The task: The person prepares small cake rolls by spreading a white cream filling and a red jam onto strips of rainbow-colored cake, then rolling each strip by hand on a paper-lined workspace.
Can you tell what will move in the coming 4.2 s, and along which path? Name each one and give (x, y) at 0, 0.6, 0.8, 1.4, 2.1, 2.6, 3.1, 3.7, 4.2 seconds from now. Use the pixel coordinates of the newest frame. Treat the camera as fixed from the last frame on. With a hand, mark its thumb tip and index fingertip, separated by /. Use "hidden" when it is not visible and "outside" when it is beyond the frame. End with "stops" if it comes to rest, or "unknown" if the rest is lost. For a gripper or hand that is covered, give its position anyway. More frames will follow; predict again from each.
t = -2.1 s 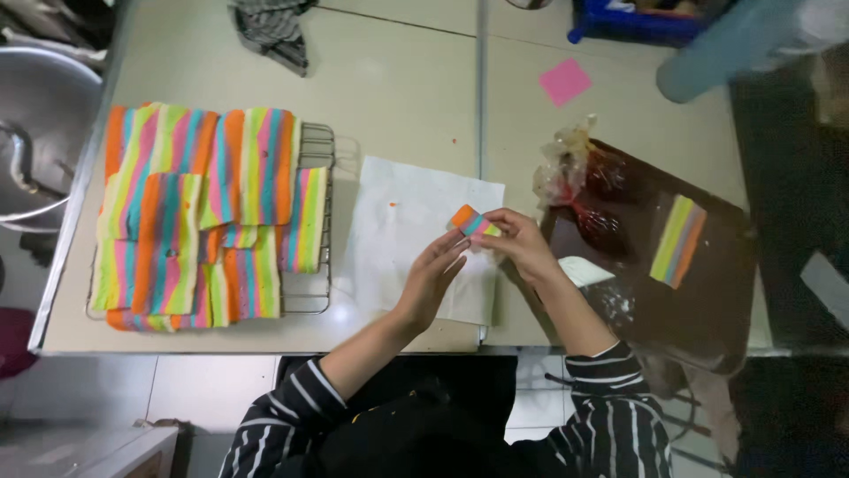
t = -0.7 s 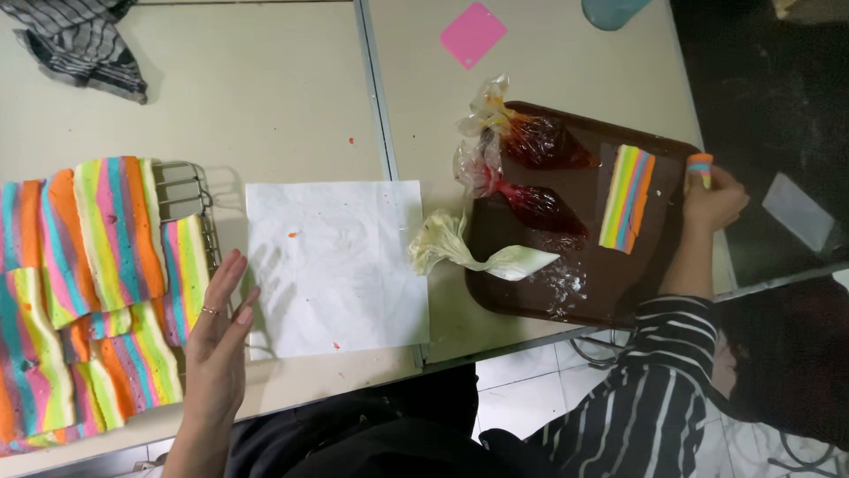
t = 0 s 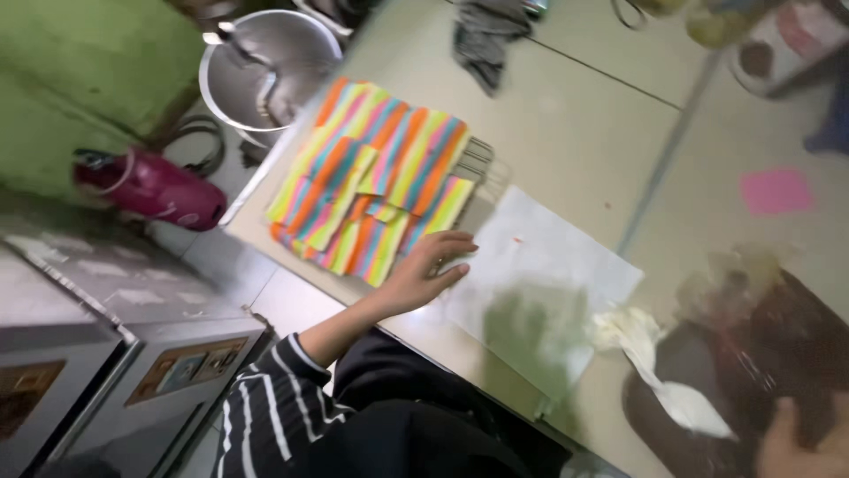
rainbow-striped cake piece: (332, 190) (332, 190) (332, 190) (332, 190) (344, 180) (347, 176) (380, 128) (547, 289) (547, 297)
left hand: (466, 267)/(475, 249) (361, 145)/(369, 122) (365, 155)/(371, 144) (363, 146)/(372, 117) (316, 211)/(295, 193) (322, 205)/(316, 202) (286, 184)/(303, 179) (488, 328)/(506, 277) (505, 344)/(512, 352)
right hand: (763, 395)/(813, 388) (609, 349)/(619, 343) (607, 351)/(613, 349) (592, 347)/(595, 339) (561, 338)/(562, 327) (352, 278)/(352, 231) (356, 149)/(369, 135) (520, 298)/(524, 289) (618, 280)/(645, 249)

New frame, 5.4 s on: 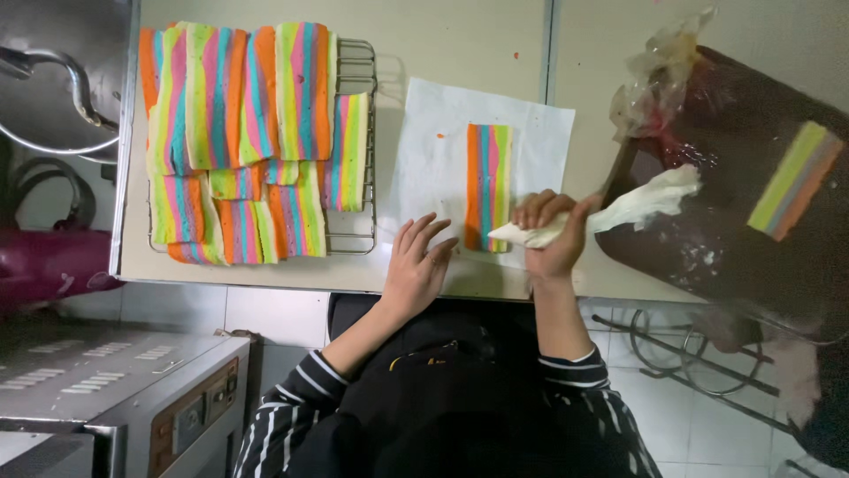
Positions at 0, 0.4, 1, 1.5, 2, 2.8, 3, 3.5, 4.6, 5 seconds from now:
white cream piping bag: (584, 220) (558, 225) (554, 211) (664, 185) (642, 197) stops
red jam piping bag: (679, 149) (679, 149) (679, 149) (679, 149) (680, 138) outside (662, 232) (559, 221) (627, 217) (810, 138)
left hand: (449, 248)/(456, 239) (448, 245)/(454, 238) (446, 244)/(455, 235) (451, 244)/(461, 233) (454, 244)/(461, 236) (451, 250)/(456, 242) (450, 248)/(454, 242) (450, 245)/(458, 239) (453, 245)/(458, 236) (468, 244)/(461, 234)
right hand: (599, 200)/(546, 227) (556, 203)/(514, 234) (553, 187)/(514, 221) (625, 186)/(621, 200) (671, 145)/(693, 127) outside (787, 221)/(709, 244) (628, 199)/(568, 241) (732, 204)/(641, 232) (797, 113)/(784, 142)

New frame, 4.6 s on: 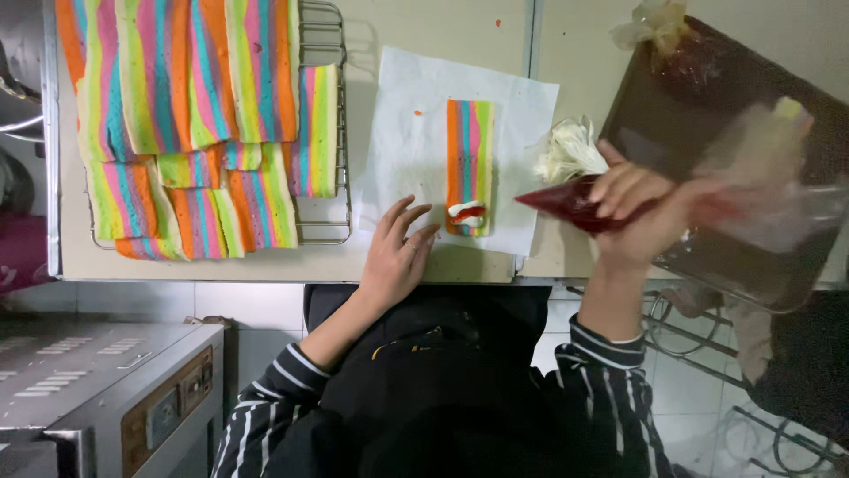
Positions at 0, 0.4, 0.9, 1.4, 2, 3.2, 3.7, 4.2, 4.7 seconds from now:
rainbow-striped cake piece: (468, 167) (468, 167) (468, 167) (468, 164) (468, 160) (468, 152) stops
red jam piping bag: (610, 204) (787, 118) (662, 134) stops
left hand: (430, 234)/(435, 225) (446, 232)/(438, 222) (463, 233)/(447, 221) (465, 235)/(454, 223) (459, 222)/(457, 222) (461, 205)/(462, 191) stops
right hand: (717, 193)/(623, 220) (776, 91)/(761, 120) (500, 221)/(520, 216) (490, 222)/(487, 231) (489, 227)/(488, 222) (472, 199)/(476, 193) (478, 200)/(472, 189) (492, 206)/(472, 186) (488, 202)/(466, 184)

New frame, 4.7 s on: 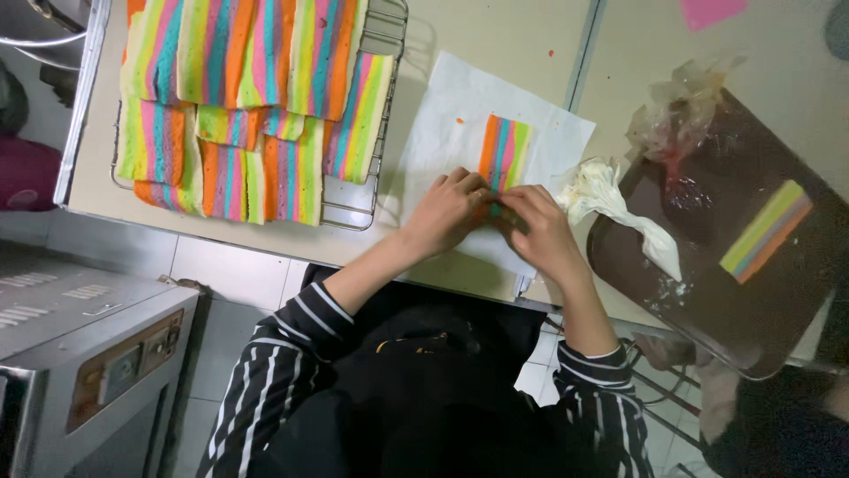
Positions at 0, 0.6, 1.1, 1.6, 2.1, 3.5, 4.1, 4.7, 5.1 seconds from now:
rainbow-striped cake piece: (501, 167) (501, 166) (505, 162) (506, 157) (505, 151) (515, 145) (514, 140) (517, 133) (511, 151)
left hand: (484, 217)/(485, 203) (481, 209)/(492, 182) (482, 206)/(494, 181) (485, 197)/(496, 174) (485, 182)/(491, 163) (504, 165)/(510, 135) (504, 157)/(510, 118) (499, 174)/(481, 151) (519, 166)/(503, 144)
right hand: (515, 222)/(500, 200) (508, 213)/(502, 187) (518, 211)/(508, 190) (527, 200)/(517, 180) (527, 183)/(514, 166) (521, 157)/(524, 142) (514, 154)/(523, 130) (514, 148)/(521, 118) (508, 169)/(522, 141)

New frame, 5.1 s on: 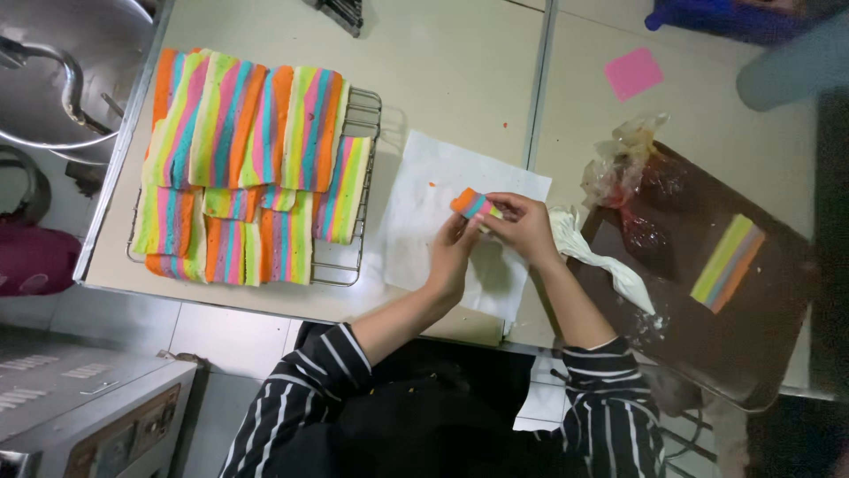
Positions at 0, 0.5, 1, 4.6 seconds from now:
rainbow-striped cake piece: (476, 207) (547, 247) (797, 302) hidden
left hand: (482, 218)/(469, 201) (516, 264)/(512, 243) (453, 248)/(459, 220) (207, 169)/(203, 147)
right hand: (477, 222)/(485, 198) (558, 250)/(558, 239) (795, 303)/(808, 310) unknown

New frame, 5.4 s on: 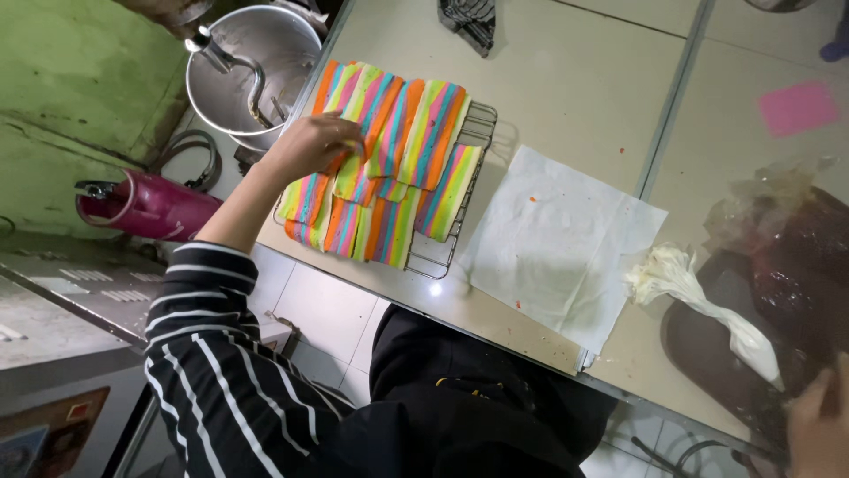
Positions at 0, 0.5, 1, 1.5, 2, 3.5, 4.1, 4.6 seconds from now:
rainbow-striped cake strip: (365, 122) (392, 57) (572, 147) (571, 263) stops
white cream piping bag: (718, 313) (718, 313) (718, 313) (718, 313) (756, 300) (623, 310) (729, 309) (709, 322)
red jam piping bag: (781, 288) (781, 288) (781, 288) (781, 288) (781, 288) (781, 288) (781, 288) (764, 269)
left hand: (356, 147)/(365, 147) (385, 14)/(386, 19) (589, 123)/(584, 123) (528, 329)/(544, 312) (538, 315)/(554, 280) (513, 285)/(525, 282) stops

